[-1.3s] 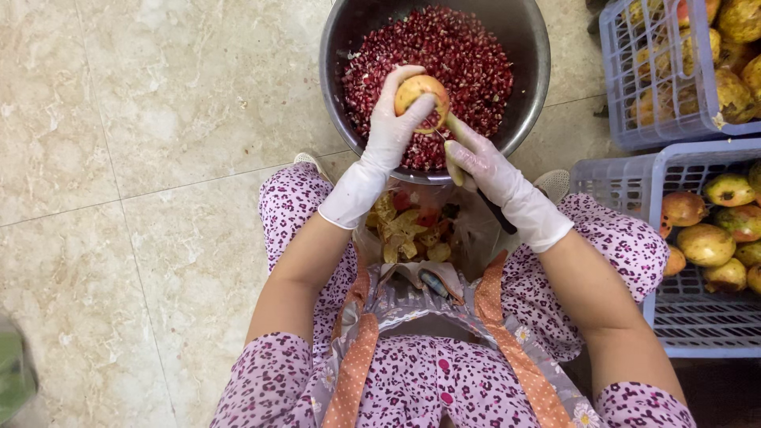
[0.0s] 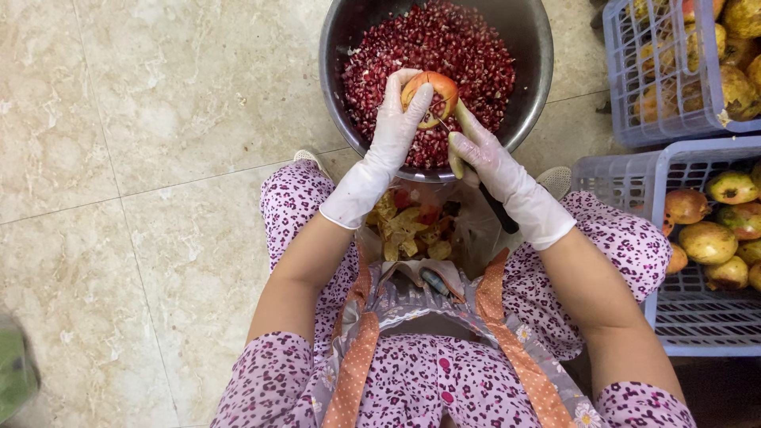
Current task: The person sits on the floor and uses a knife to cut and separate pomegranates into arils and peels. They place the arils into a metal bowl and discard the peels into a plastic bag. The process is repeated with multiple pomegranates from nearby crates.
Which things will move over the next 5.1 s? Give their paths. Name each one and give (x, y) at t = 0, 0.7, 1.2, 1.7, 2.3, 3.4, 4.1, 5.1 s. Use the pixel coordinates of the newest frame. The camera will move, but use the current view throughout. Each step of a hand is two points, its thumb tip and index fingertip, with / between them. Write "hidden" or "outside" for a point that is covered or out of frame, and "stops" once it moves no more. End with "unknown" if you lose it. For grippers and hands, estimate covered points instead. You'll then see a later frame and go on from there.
red-yellow pomegranate: (429, 99) (423, 108) (417, 91) (426, 96) (422, 107) (437, 94) (412, 79) (411, 75)
black-handled knife: (478, 181) (468, 135) (485, 175) (472, 187) (472, 137) hidden (492, 87) (428, 116)
left hand: (428, 88)/(421, 76) (406, 77)/(433, 103) (409, 82)/(414, 62) (438, 95)/(417, 70) (400, 72)/(435, 101) (400, 67)/(430, 101) (419, 87)/(411, 88) (400, 80)/(411, 72)
right hand: (451, 137)/(455, 97) (455, 147)/(452, 100) (462, 140)/(467, 99) (447, 136)/(455, 96) (454, 150)/(453, 102) (444, 119)/(457, 76) (487, 107)/(479, 90) (433, 144)/(430, 143)

